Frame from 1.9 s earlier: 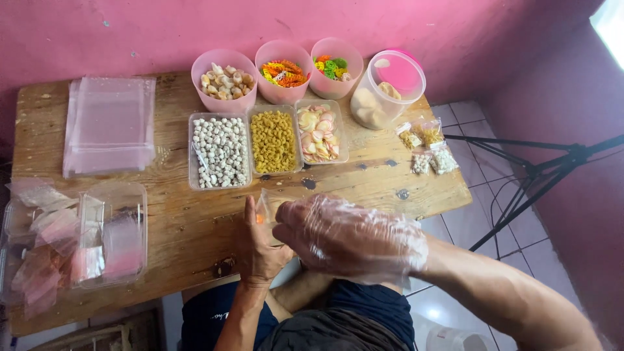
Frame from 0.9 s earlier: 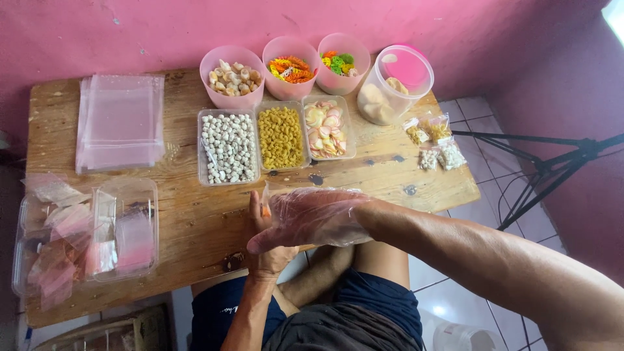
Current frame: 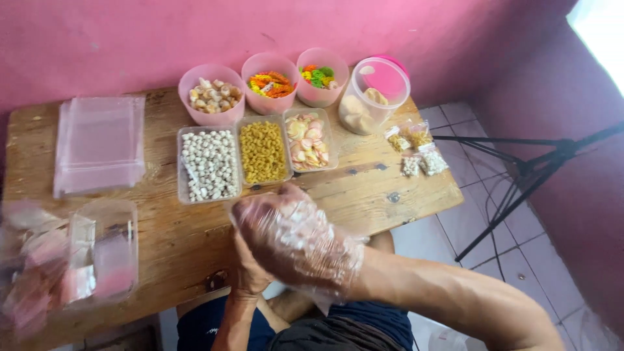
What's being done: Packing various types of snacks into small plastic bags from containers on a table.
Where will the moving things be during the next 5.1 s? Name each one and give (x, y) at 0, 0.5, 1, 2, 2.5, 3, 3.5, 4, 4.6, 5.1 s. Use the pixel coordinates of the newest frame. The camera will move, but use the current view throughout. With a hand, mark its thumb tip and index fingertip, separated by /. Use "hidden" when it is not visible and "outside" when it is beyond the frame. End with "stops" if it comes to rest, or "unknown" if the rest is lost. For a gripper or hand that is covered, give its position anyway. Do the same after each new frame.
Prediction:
clear zip pouch of mixed snacks: (240, 216) (267, 226) (267, 226) (274, 227) (266, 230) (265, 229) (264, 231) (264, 231) (272, 228) (277, 229)
small packet of yellow macaroni: (397, 140) (392, 134) (366, 166) (342, 214) hidden hidden hidden hidden hidden hidden
left hand: (277, 235)/(256, 208) (296, 245)/(246, 210) (296, 246)/(241, 207) (298, 246)/(244, 209) (295, 248)/(243, 207) (294, 250)/(249, 209) (277, 234)/(256, 203) (284, 242)/(251, 207) (297, 252)/(236, 204) (296, 256)/(239, 202)
right hand: (247, 231)/(238, 212) (383, 144)/(400, 124) (359, 175)/(379, 153) (340, 215)/(345, 213) (272, 201)/(299, 225) (267, 201)/(295, 214) (328, 157)/(344, 162) (252, 231)/(287, 227) (258, 248)/(273, 212) (283, 268)/(292, 216)

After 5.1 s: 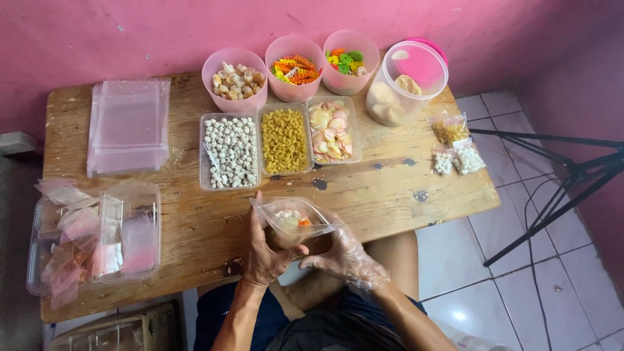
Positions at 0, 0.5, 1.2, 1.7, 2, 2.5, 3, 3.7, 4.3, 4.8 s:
clear zip pouch of mixed snacks: (292, 223) (296, 219) (293, 219) (293, 215) (291, 215) (291, 216) (285, 218) (287, 217) (307, 224) (303, 228)
small sachet of pale seasoning: (63, 192) (63, 192) (63, 192) (63, 192) (58, 199) (27, 196) (100, 212) (190, 235) hidden hidden
left hand: (309, 252)/(255, 193) (306, 266)/(274, 196) (31, 240)/(27, 222) (32, 177)/(26, 169) (46, 195)/(48, 188) (19, 197)/(10, 198) (110, 218)/(100, 216) (179, 239)/(184, 233) (308, 217)/(294, 229) (287, 264)/(290, 249)
right hand: (295, 264)/(308, 210) (264, 255)/(271, 204) (277, 255)/(283, 208) (277, 251)/(280, 230) (276, 250)/(280, 224) (274, 249)/(278, 228) (268, 250)/(272, 212) (273, 248)/(284, 241) (281, 241)/(285, 200) (282, 244)/(292, 206)

